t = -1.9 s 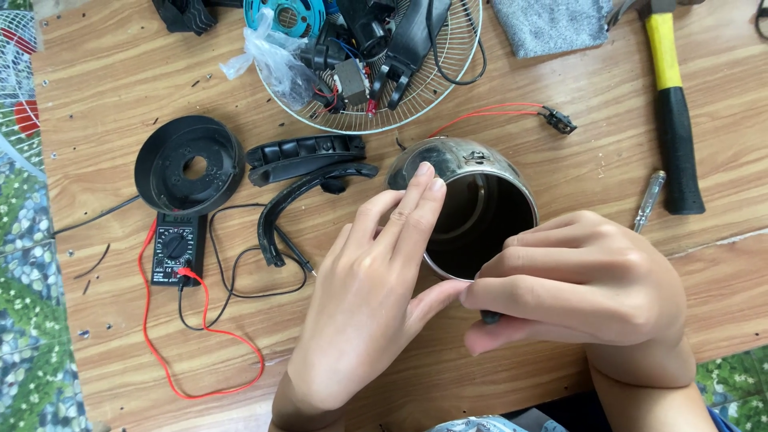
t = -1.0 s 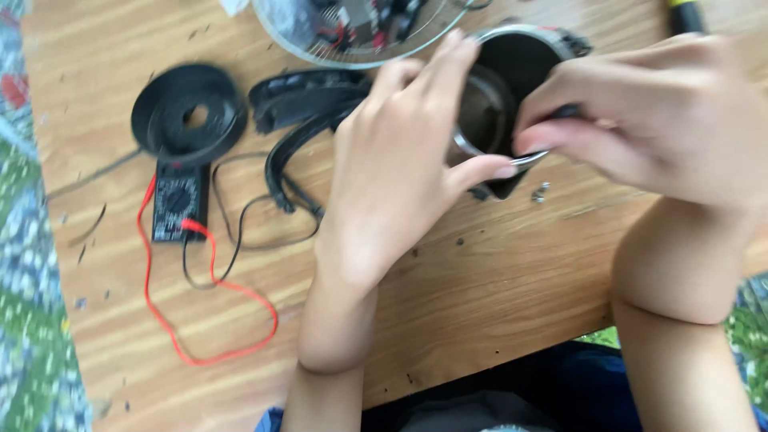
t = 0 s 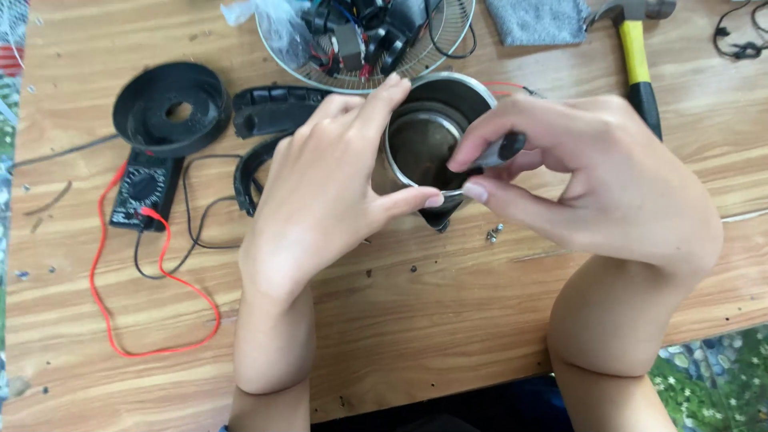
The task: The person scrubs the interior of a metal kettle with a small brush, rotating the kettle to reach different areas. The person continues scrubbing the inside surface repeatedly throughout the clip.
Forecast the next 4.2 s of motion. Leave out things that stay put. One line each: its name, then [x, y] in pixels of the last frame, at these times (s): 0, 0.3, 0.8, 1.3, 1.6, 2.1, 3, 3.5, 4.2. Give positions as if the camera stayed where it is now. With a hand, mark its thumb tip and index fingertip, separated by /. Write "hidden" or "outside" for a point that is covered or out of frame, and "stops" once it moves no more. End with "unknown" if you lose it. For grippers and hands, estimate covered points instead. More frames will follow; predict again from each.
small black-handled brush tool with yellow label: [490, 154] [484, 145] [443, 91] [481, 99] [511, 105] [500, 125] [478, 111] hidden hidden
left hand: [440, 203]/[404, 84] [439, 203]/[408, 81] [434, 198]/[411, 72] [441, 201]/[418, 76] [436, 197]/[414, 76] [423, 195]/[415, 76] [430, 197]/[414, 78] [435, 195]/[414, 78] [436, 198]/[415, 77]
right hand: [468, 181]/[467, 166] [473, 162]/[457, 144] [429, 85]/[444, 79] [476, 69]/[505, 84] [494, 100]/[492, 111] [481, 127]/[481, 139] [469, 109]/[460, 97] [449, 122]/[459, 133] [427, 123]/[442, 124]

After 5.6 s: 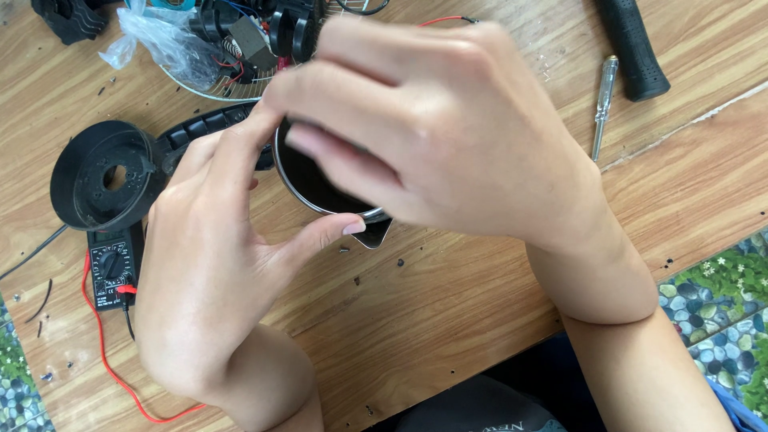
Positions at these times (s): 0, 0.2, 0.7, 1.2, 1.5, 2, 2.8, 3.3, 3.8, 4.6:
small black-handled brush tool with yellow label: hidden [330, 170] [336, 154] [327, 127] [316, 134] [299, 145] [298, 123] [314, 136] [283, 145] [303, 106]
left hand: [361, 223]/[277, 99] [345, 213]/[273, 93] [355, 221]/[272, 96] [353, 223]/[271, 95] [355, 222]/[272, 94] [353, 219]/[272, 101] [356, 226]/[274, 105] [355, 227]/[269, 99] [334, 223]/[270, 116] [357, 226]/[270, 98]
right hand: [290, 108]/[284, 99] [306, 146]/[326, 168] [332, 144]/[322, 170] [294, 116]/[313, 132] [293, 109]/[311, 124] [279, 144]/[268, 147] [292, 115]/[276, 124] [318, 87]/[287, 85] [272, 139]/[268, 144] [283, 102]/[306, 93]

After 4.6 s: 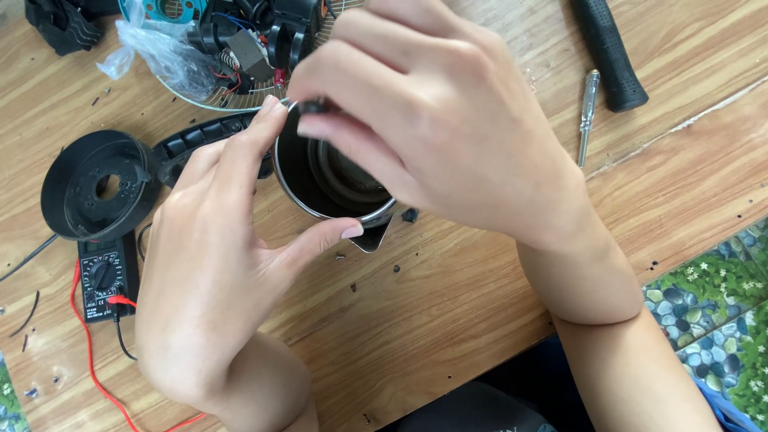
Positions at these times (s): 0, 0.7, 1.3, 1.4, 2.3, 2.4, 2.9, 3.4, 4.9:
small black-handled brush tool with yellow label: [312, 110] [319, 135] [328, 117] [326, 139] [321, 155] [333, 122] [330, 155] [321, 181] [328, 145]
right hand: [294, 106]/[315, 98] [302, 128]/[331, 128] [310, 104]/[332, 105] [311, 102]/[332, 99] [305, 113]/[333, 120] [304, 114]/[330, 121] [296, 133]/[332, 140] [296, 130]/[329, 150] [315, 85]/[331, 102]

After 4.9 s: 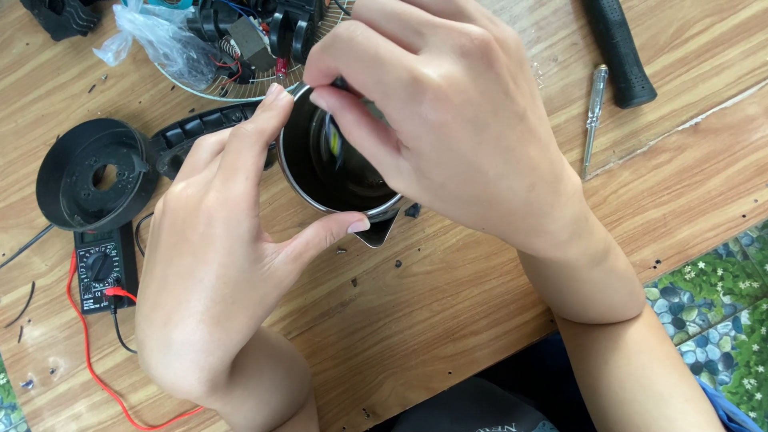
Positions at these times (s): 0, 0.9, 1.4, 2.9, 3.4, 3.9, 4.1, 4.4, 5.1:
small black-handled brush tool with yellow label: [334, 136] [327, 157] [323, 169] [337, 147] [340, 132] [331, 158] [328, 167] hidden hidden
right hand: [320, 73]/[337, 90] [316, 82]/[336, 106] [300, 117]/[318, 138] [327, 87]/[337, 104] [330, 62]/[335, 90] [311, 88]/[318, 113] [307, 92]/[315, 121] [309, 118]/[299, 135] [327, 107]/[314, 144]

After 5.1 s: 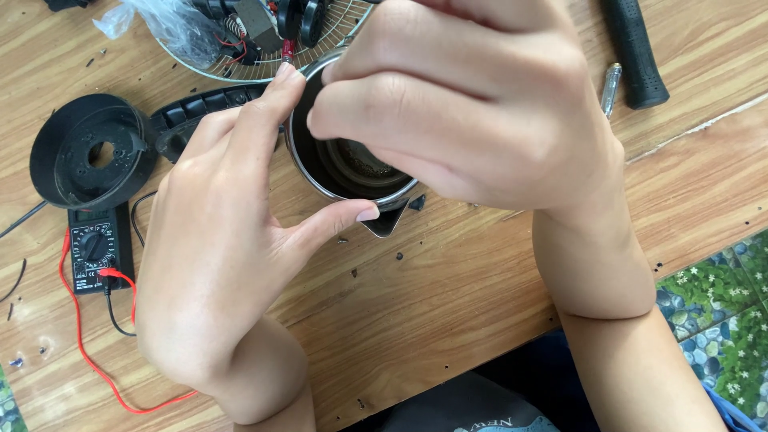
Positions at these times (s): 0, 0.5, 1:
right hand: [362, 78]/[336, 123] [308, 127]/[309, 158] [317, 69]/[320, 107]

